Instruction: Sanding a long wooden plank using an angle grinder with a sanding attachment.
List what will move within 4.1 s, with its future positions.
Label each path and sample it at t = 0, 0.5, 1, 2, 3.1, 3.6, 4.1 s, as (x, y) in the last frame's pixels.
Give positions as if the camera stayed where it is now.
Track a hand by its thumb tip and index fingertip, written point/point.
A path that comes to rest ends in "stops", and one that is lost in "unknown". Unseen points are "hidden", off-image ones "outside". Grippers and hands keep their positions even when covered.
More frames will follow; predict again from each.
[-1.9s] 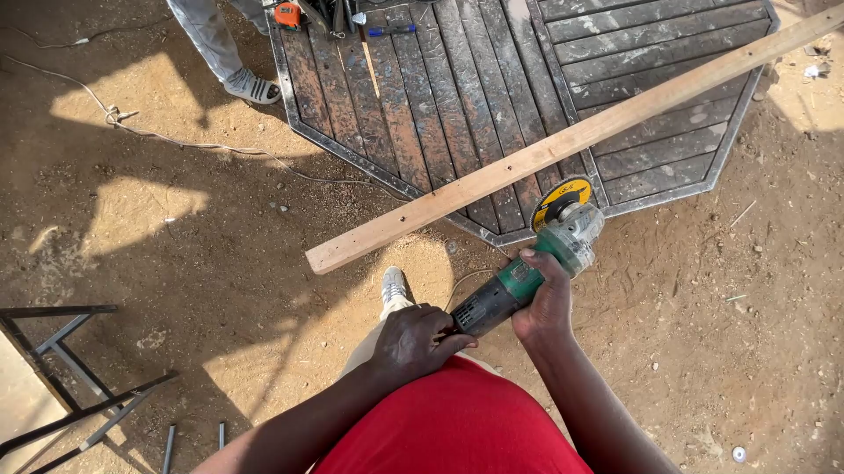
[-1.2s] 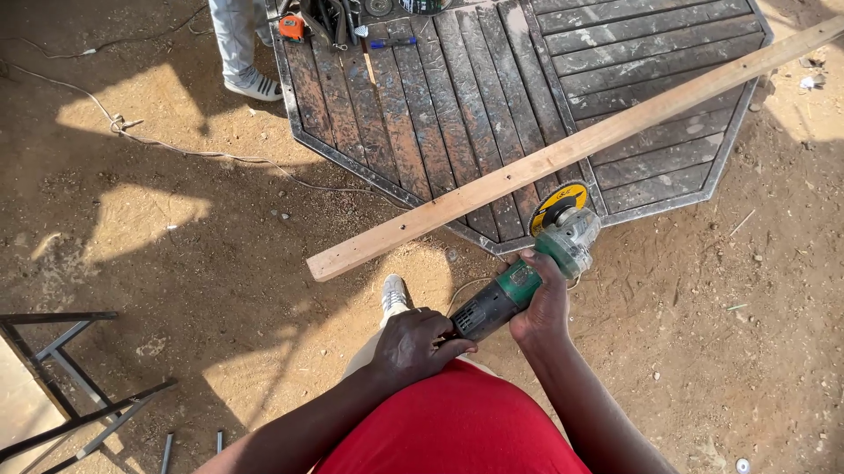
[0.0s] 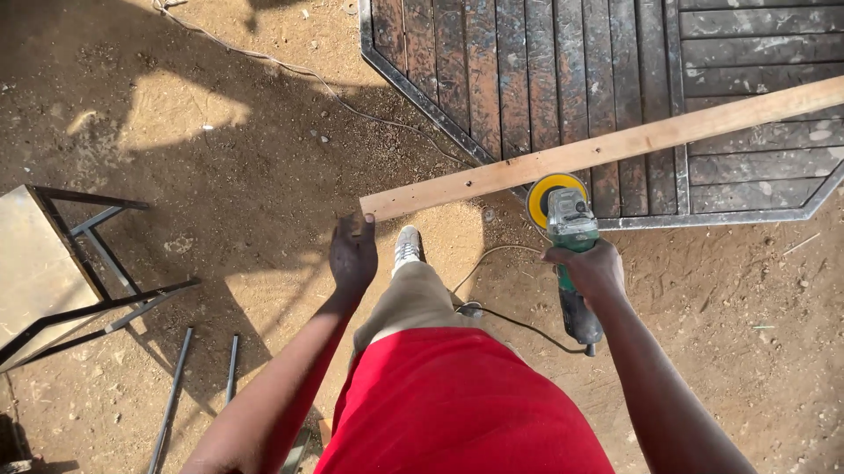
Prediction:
green angle grinder with yellow sanding disc: (572, 248) (475, 211) (511, 208) (558, 201) (410, 206) (409, 210) (408, 216)
long wooden plank: (633, 141) (593, 129) (645, 100) (656, 100) (623, 107) stops
left hand: (367, 213)/(360, 222) (332, 178)/(369, 196) (326, 175)/(369, 197) (328, 174)/(368, 198) (319, 174)/(368, 196) stops
right hand: (538, 256)/(564, 254) (447, 229)/(482, 225) (481, 220)/(512, 224) (530, 208)/(557, 215) (389, 226)/(424, 209) (392, 227)/(424, 211) (392, 234)/(425, 215)

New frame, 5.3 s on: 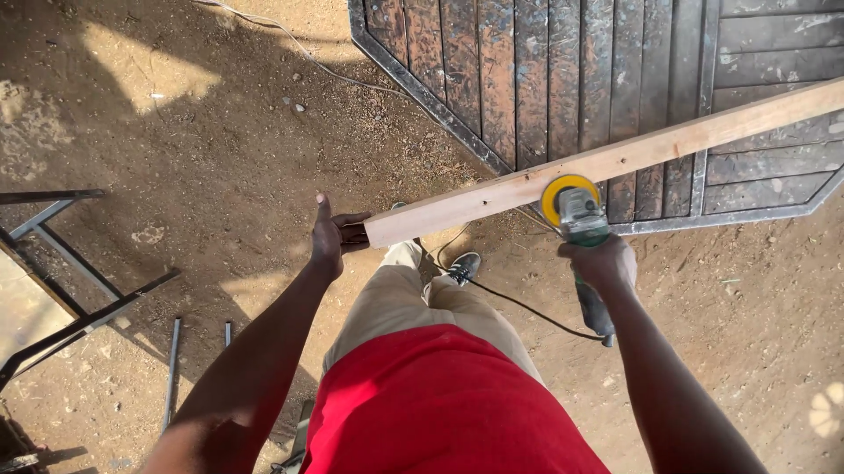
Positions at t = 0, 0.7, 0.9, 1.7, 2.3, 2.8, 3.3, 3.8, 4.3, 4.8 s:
green angle grinder with yellow sanding disc: (585, 237) (577, 209) (616, 209) (631, 209) (586, 219) (538, 229) (704, 192) (637, 192) (631, 193) (730, 173)
long wooden plank: (694, 136) (699, 133) (702, 131) (715, 129) (713, 133) (714, 130) (697, 136) (661, 142) (674, 139) (695, 136)
left hand: (318, 195)/(368, 212) (321, 197)/(366, 212) (321, 197)/(367, 212) (323, 198)/(367, 213) (324, 197)/(364, 213) (326, 194)/(364, 213) (363, 200)/(362, 212) (364, 208)/(353, 218) (368, 212)/(364, 219) (373, 214)/(373, 213)
right hand: (554, 256)/(583, 253) (547, 230)/(572, 226) (586, 219)/(612, 222) (600, 220)/(625, 226) (553, 234)/(576, 237) (513, 249)/(539, 233) (675, 206)/(693, 209) (620, 213)/(638, 203) (612, 217)/(630, 211) (701, 189)/(718, 190)

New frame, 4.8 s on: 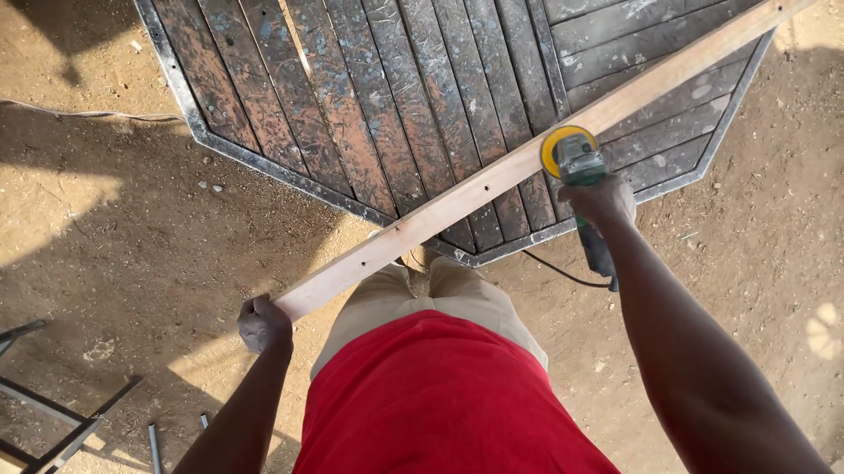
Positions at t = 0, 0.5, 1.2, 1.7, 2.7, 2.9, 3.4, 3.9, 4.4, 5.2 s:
green angle grinder with yellow sanding disc: (583, 179) (494, 223) (518, 203) (613, 150) (570, 185) (626, 150) (576, 182) (656, 125) (699, 104) (676, 118)
long wooden plank: (557, 142) (557, 138) (551, 142) (552, 141) (538, 150) (536, 150) (540, 147) (539, 150) stops
left hand: (267, 299)/(271, 296) (265, 298)/(267, 296) (262, 306)/(267, 296) (260, 311)/(264, 296) (240, 319)/(247, 320) (247, 308)/(257, 323) (245, 314)/(250, 312) (243, 316)/(252, 312) (248, 314)/(257, 306) (240, 319)/(253, 315)
right hand: (561, 201)/(580, 195) (482, 246)/(505, 226) (515, 228)/(527, 206) (593, 174)/(617, 167) (563, 207)/(574, 180) (607, 171)/(627, 166) (561, 205)/(580, 185) (635, 146)/(647, 143) (673, 123)/(692, 118) (651, 138)/(668, 138)

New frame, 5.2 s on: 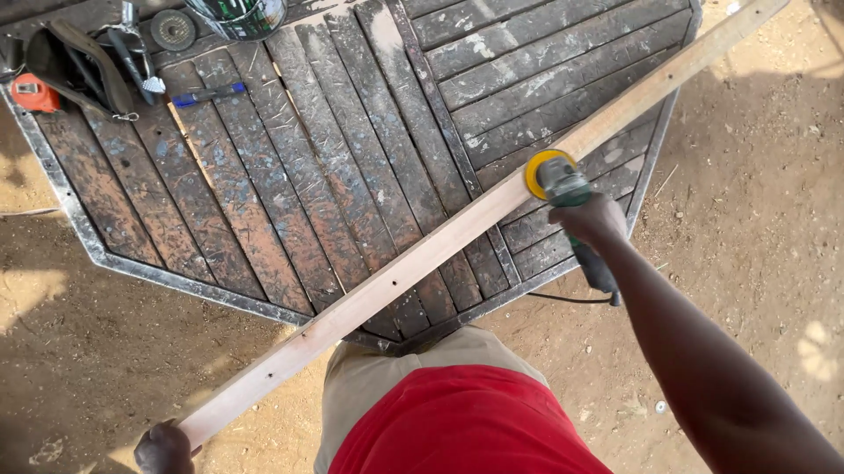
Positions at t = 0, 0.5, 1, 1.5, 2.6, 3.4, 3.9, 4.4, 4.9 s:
green angle grinder with yellow sanding disc: (571, 200) (404, 317) (446, 327) (287, 391) (300, 403) (268, 429) (228, 452) (199, 454) (213, 452)
long wooden plank: (475, 220) (466, 220) (461, 231) (456, 239) (410, 276) (404, 282) (392, 289) (400, 283) (381, 299)
left hand: (155, 435)/(174, 425) (159, 428)/(180, 419) (154, 418)/(180, 417) (151, 416)/(180, 414) (177, 416)/(188, 415) (185, 408)/(202, 399) (182, 411)/(198, 411) (187, 410)/(196, 406) (179, 415)/(190, 411)
right hand: (550, 221)/(569, 217) (386, 342)/(413, 318) (421, 342)/(450, 339) (268, 432)/(310, 388) (284, 447)/(323, 403) outside/(286, 412) outside/(247, 430) outside/(221, 431) outside/(235, 432)

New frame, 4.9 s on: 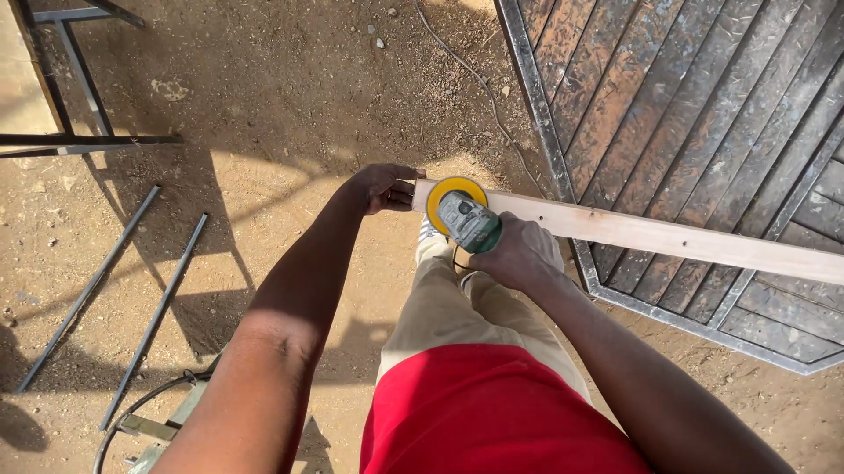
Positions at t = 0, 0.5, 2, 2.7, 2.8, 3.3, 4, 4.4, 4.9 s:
green angle grinder with yellow sanding disc: (480, 232) (608, 279) outside (825, 452) (821, 445) (824, 399) (731, 324) outside (711, 303)
long wooden plank: (752, 253) (763, 252) (822, 272) (744, 256) (724, 255) (633, 257) stops
left hand: (423, 173)/(423, 178) (423, 170)/(421, 175) (726, 284)/(749, 241) (715, 268)/(734, 235) (697, 268)/(713, 236) (593, 267)/(608, 236) (598, 265)/(607, 230) stops
right hand: (462, 261)/(496, 232) (571, 295)/(604, 291) (825, 388)/(821, 392) (799, 444)/(797, 451) (795, 440)/(793, 447) (798, 396)/(804, 406) (718, 339)/(735, 326) (819, 342)/(828, 350) (700, 320)/(716, 305)

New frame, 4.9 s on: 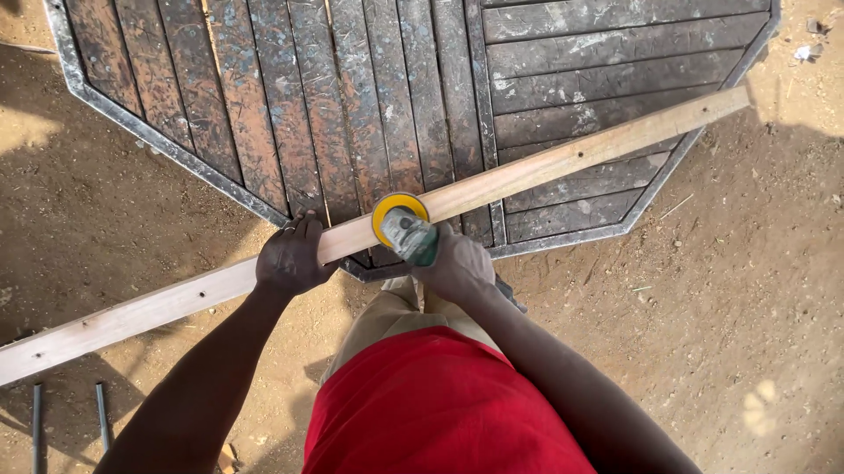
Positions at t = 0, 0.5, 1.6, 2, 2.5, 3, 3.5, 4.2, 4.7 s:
green angle grinder with yellow sanding disc: (421, 245) (605, 207) (513, 206) (496, 207) (487, 206) (543, 199) (489, 228) (659, 186) (686, 147)
long wooden plank: (360, 233) (366, 231) (364, 233) (361, 233) (363, 233) (364, 233) (363, 233) (375, 227) (411, 214)
left hand: (335, 259)/(316, 229) (339, 261)/(319, 229) (335, 261)/(315, 227) (334, 260)/(312, 227) (337, 261)/(315, 228) (335, 257)/(317, 228) (336, 261)/(317, 227) (350, 261)/(325, 224) (514, 147)/(479, 154)
right hand: (410, 269)/(438, 241) (575, 215)/(605, 217) (495, 232)/(524, 217) (477, 232)/(505, 221) (473, 233)/(498, 217) (518, 221)/(548, 211) (471, 252)/(504, 233) (627, 196)/(653, 200) (665, 169)/(684, 162)

